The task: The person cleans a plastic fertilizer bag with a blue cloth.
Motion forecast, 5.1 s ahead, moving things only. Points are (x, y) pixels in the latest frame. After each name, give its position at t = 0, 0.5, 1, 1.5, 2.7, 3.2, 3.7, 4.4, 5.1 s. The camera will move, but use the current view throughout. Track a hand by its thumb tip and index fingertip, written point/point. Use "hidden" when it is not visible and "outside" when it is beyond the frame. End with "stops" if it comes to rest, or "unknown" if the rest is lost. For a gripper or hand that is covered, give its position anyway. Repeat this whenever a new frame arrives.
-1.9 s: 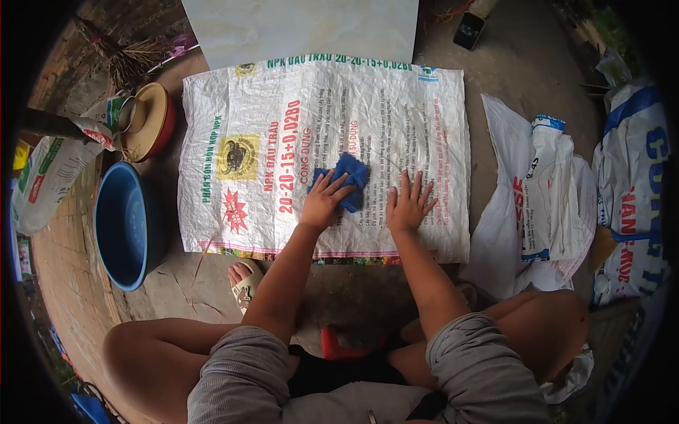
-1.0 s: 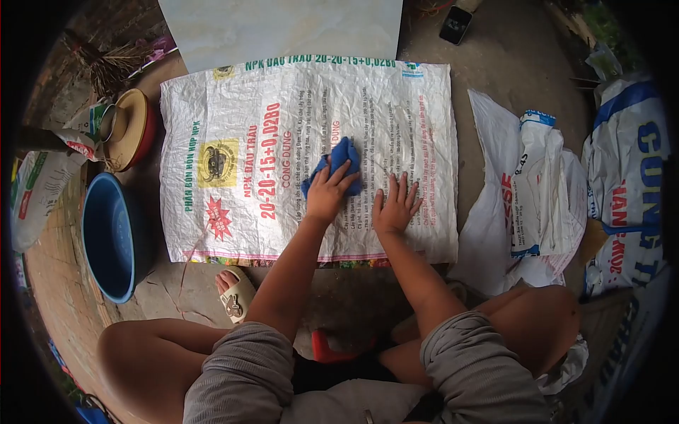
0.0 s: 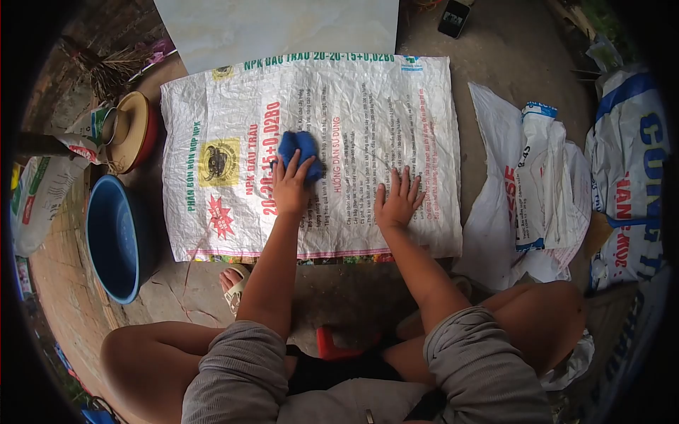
blue cloth: (298, 157) (335, 162) (261, 155) (346, 177) (352, 197) (366, 177) (328, 198) (412, 129) (395, 114)
left hand: (306, 180)/(312, 157) (344, 184)/(358, 164) (270, 174)/(272, 152) (360, 199)/(376, 184) (353, 197)/(347, 176) (370, 158)/(367, 144) (291, 177)/(281, 155) (294, 189)/(284, 170) unknown

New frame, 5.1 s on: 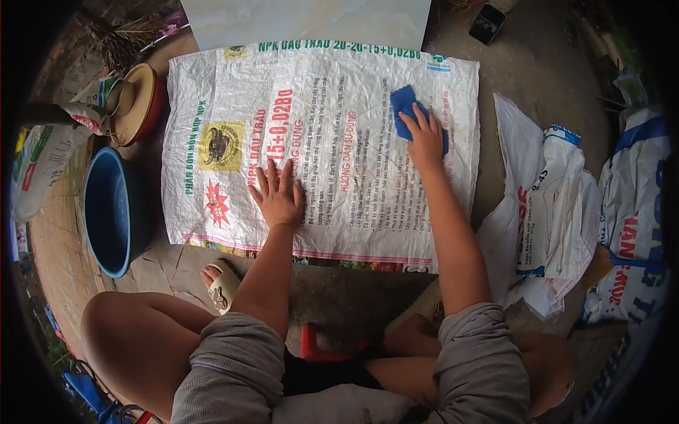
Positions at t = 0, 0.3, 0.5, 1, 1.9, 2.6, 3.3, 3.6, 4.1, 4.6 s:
blue cloth: (414, 117) (419, 129) (304, 156) (408, 113) (367, 119) (303, 168) (422, 156) (306, 150) (266, 164) (284, 181)
right hand: (416, 135)/(403, 114) (410, 139)/(420, 113) (303, 177)/(287, 154) (414, 137)/(403, 112) (379, 144)/(365, 123) (294, 188)/(284, 166) (415, 167)/(421, 144) (310, 157)/(303, 145) (353, 174)/(372, 155) (347, 179)/(369, 157)

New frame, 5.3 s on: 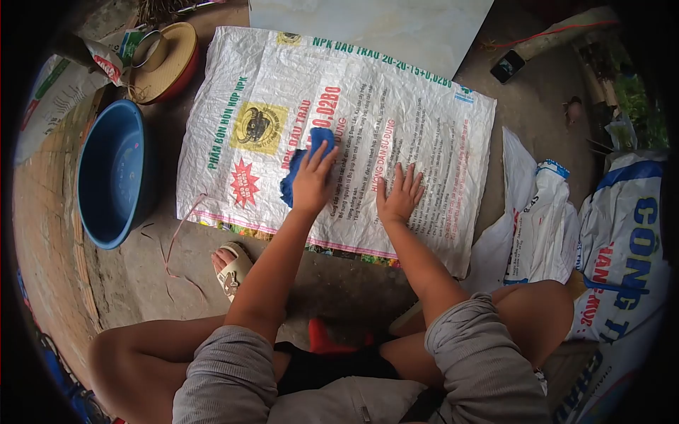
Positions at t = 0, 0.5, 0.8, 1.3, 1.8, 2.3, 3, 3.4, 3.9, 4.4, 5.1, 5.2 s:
blue cloth: (310, 162) (294, 164) (242, 164) (344, 187) (249, 152) (342, 174) (332, 170) (284, 152) (324, 164) (278, 141) (352, 164) (316, 144)
left hand: (329, 173)/(336, 148) (312, 176)/(318, 155) (243, 147)/(237, 137) (360, 212)/(377, 190) (264, 154)/(256, 130) (350, 192)/(371, 178) (354, 183)/(365, 165) (304, 162)/(311, 140) (348, 177)/(357, 153) (290, 157)/(296, 132) (361, 186)/(379, 171) (328, 161)/(340, 139)

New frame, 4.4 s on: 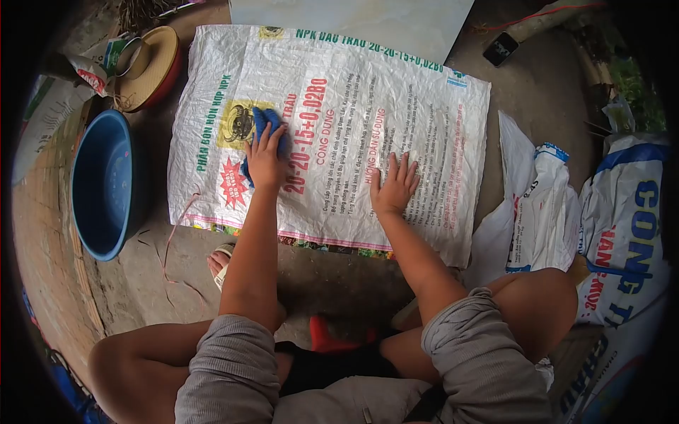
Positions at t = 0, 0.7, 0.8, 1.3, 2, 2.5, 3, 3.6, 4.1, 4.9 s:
blue cloth: (265, 138) (343, 156) (304, 138) (344, 120) (352, 93) (309, 91) (382, 115) (259, 151) (351, 158) (403, 286)
left hand: (278, 153)/(283, 127) (354, 179)/(371, 162) (318, 155)/(328, 131) (363, 134)/(373, 108) (353, 107)/(366, 91) (275, 88)/(260, 78) (376, 141)/(387, 130) (279, 170)/(274, 149) (386, 165)/(418, 87) (405, 371)/(399, 258)

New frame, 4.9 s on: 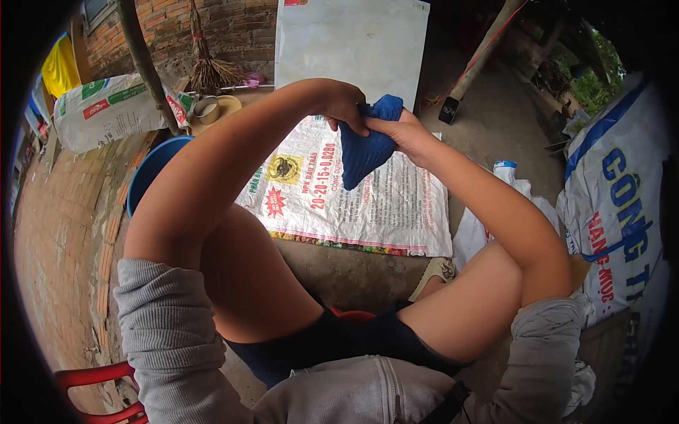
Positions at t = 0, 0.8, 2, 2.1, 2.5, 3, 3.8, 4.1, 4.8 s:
blue cloth: (368, 140) (356, 142) (360, 188) (359, 189) (416, 179) (332, 186) (420, 182) (350, 194) (417, 172)
left hand: (369, 139)/(363, 124) (333, 124)/(346, 103) (338, 207)/(332, 184) (339, 207)/(332, 183) unknown
right hand: (364, 119)/(368, 116) (353, 136)/(352, 131) (339, 197)/(345, 181) (340, 201)/(342, 184) (402, 181)/(409, 172) (323, 197)/(322, 185) (413, 179)/(422, 174) (351, 212)/(340, 191) (411, 180)/(418, 168)

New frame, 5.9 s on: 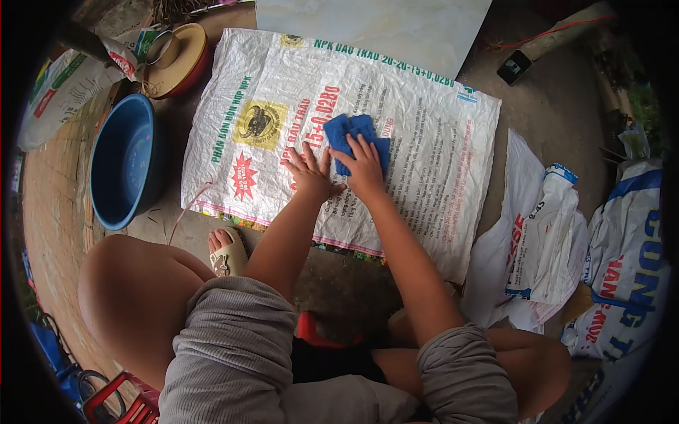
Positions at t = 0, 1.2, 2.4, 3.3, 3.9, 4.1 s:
blue cloth: (355, 143) (364, 118) (447, 129) (352, 164) (321, 150) (324, 156)
right hand: (352, 169)/(333, 150) (376, 145)/(356, 127) (436, 154)/(436, 130) (370, 159)/(362, 161) (410, 162)/(396, 155) (393, 169)/(407, 159)

